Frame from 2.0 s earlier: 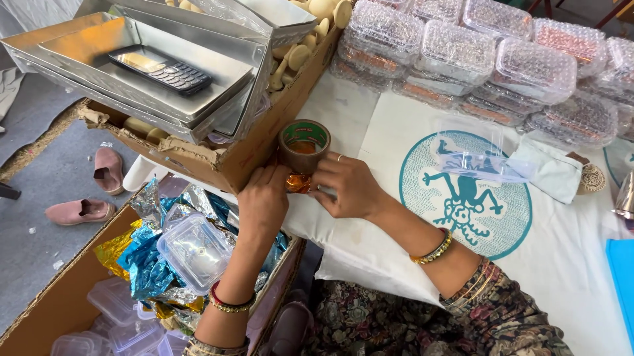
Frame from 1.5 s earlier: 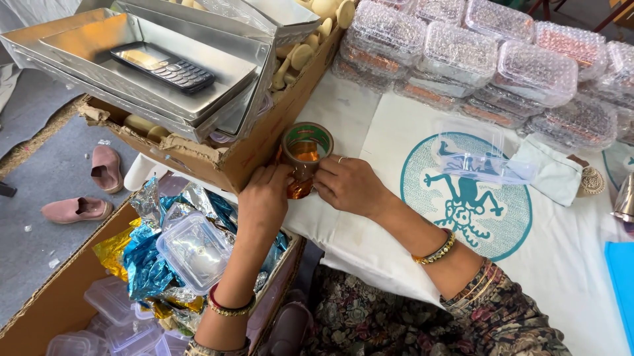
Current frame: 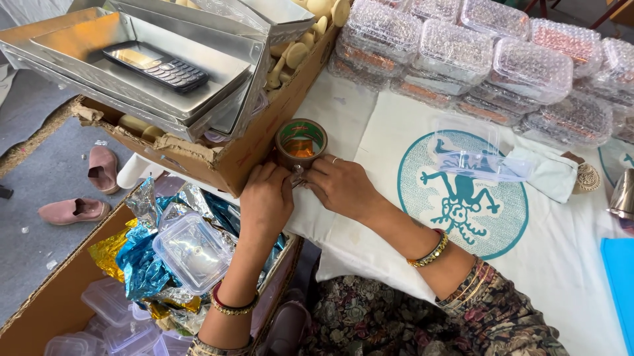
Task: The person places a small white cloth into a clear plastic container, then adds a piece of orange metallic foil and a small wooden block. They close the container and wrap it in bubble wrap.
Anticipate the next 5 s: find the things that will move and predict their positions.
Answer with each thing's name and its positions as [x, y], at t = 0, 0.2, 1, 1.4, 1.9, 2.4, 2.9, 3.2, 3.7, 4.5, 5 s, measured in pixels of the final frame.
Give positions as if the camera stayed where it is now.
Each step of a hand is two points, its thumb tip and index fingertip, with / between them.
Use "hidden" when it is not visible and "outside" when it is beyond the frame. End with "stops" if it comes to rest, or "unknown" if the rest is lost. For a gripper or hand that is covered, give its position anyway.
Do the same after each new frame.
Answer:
orange metallic foil sheet: [297, 180] [295, 182] [335, 186] [422, 219] [479, 100] [482, 174] [475, 169] [478, 167] [490, 169] [508, 147] [509, 167]
clear plastic hinged container: [474, 156] [474, 156] [474, 156] [474, 156] [511, 184] outside stops
left hand: [287, 183]/[288, 177] [291, 184]/[288, 177] [288, 181]/[286, 174] [435, 230]/[450, 181] [488, 99]/[490, 95] [481, 146]/[482, 136] [463, 139]/[468, 125] [459, 130]/[457, 122] [479, 131]/[470, 133] [482, 157]/[493, 143] [483, 157]/[498, 149]
right hand: [308, 188]/[307, 180] [310, 184]/[309, 181] [371, 208]/[378, 206] [437, 212]/[441, 205] [478, 187]/[486, 183] [515, 164]/[504, 169] [495, 170]/[515, 171] [500, 169]/[501, 167] [522, 167]/[528, 167] [520, 172]/[539, 159] [529, 169]/[538, 162]

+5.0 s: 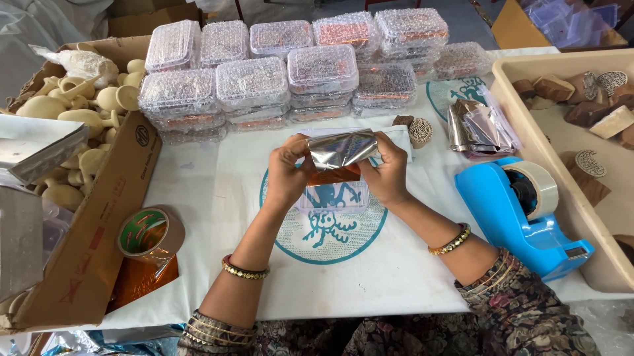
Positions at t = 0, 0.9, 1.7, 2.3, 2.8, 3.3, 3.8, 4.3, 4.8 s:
orange metallic foil sheet: [339, 158] [340, 167] [339, 165] [334, 174] [332, 194] [335, 174] [337, 187] [338, 196] [340, 195]
left hand: [317, 160]/[321, 148] [326, 159]/[320, 151] [328, 160]/[324, 155] [312, 175]/[316, 163] [301, 185]/[314, 185] [316, 171]/[325, 169] [325, 188]/[328, 188] [321, 191]/[329, 185] [322, 201]/[324, 187]
right hand: [353, 152]/[355, 144] [357, 161]/[366, 160] [350, 166]/[353, 150] [354, 171]/[348, 169] [353, 190]/[347, 188] [356, 181]/[350, 179] [355, 201]/[345, 194] [350, 199]/[347, 187] [347, 191]/[350, 183]

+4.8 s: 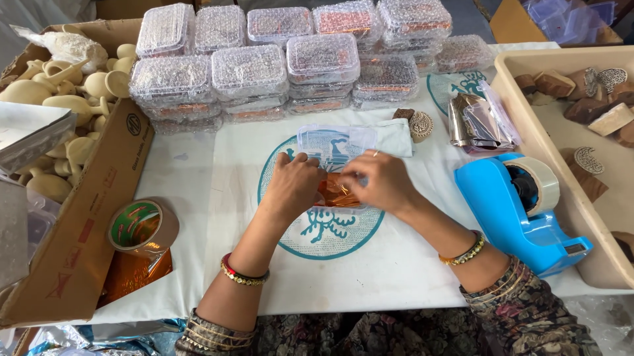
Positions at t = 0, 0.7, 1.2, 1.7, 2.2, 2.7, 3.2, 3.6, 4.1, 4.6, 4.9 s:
clear plastic hinged container: [337, 173] [327, 183] [332, 173] [336, 173] [327, 174] stops
small dark wooden block: [403, 115] [401, 117] [402, 117] [396, 109] [328, 185] [318, 184] stops
carved paisley wooden block: [420, 124] [420, 124] [420, 124] [420, 124] [420, 124] [420, 124] [415, 130] [425, 114] [379, 146] [347, 185] [347, 187]
left hand: [318, 197]/[320, 182] [313, 198]/[319, 177] [315, 198]/[320, 177] [315, 196]/[321, 176] [320, 192]/[319, 163] [319, 199]/[327, 156] stops
right hand: [344, 187]/[347, 178] [406, 125]/[399, 110] [398, 126]/[399, 106] [390, 126]/[398, 95] [333, 197]/[323, 174] [346, 171]/[342, 164] [416, 141]/[410, 118] [416, 126]/[424, 98] [377, 170]/[384, 126] [345, 204]/[345, 172] [345, 203]/[349, 178]

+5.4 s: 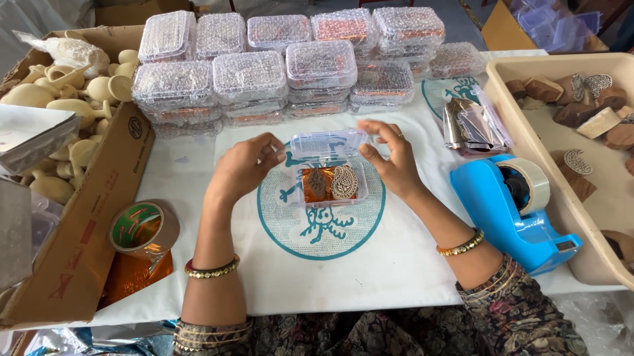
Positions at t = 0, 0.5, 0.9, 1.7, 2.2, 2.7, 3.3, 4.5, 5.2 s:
orange metallic foil sheet: [328, 185] [328, 185] [333, 172] [334, 172] [353, 177] [374, 184] stops
clear plastic hinged container: [330, 172] [326, 183] [336, 172] [338, 167] [334, 164] [375, 169] stops
small dark wooden block: [316, 183] [316, 183] [325, 169] [325, 172] [320, 167] [315, 161] stops
carved paisley wooden block: [345, 182] [345, 182] [344, 164] [345, 165] [344, 161] stops
bubble wrap sheet: hidden hidden hidden hidden hidden hidden [559, 305] [603, 308] [560, 311]
left hand: [285, 159]/[283, 152] [318, 154]/[313, 152] [336, 174]/[336, 151] [337, 192]/[340, 153] [329, 177]/[346, 157] [478, 310]/[498, 294] [564, 319]/[578, 305] [581, 326]/[566, 294] [520, 278]/[521, 280]
right hand: [358, 148]/[360, 128] [336, 212]/[352, 193] [341, 194]/[356, 176] [376, 153]/[371, 138] [515, 273]/[506, 271] outside [543, 305]/[543, 293] outside [610, 335]/[624, 314]

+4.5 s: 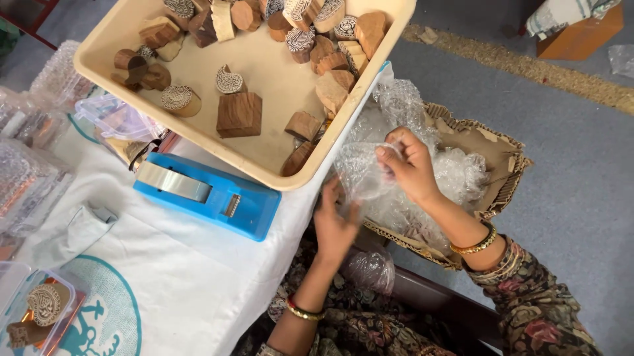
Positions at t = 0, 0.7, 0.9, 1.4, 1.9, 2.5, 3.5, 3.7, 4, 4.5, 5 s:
bubble wrap sheet: [363, 170] [354, 188] [356, 187] [355, 194] [356, 197] outside outside outside outside outside outside
left hand: [360, 200]/[339, 180] [315, 189]/[319, 188] [312, 194]/[314, 190] [314, 203]/[319, 200] [307, 230]/[313, 231] outside/[153, 349] outside outside outside outside outside
right hand: [380, 148]/[386, 151] [386, 179]/[387, 150] [389, 190]/[387, 164] [387, 184]/[383, 163] [416, 167]/[412, 167] [258, 340]/[221, 275] [40, 264]/[25, 265] [37, 263]/[32, 266] [66, 323]/[28, 290] outside/[1, 349] outside

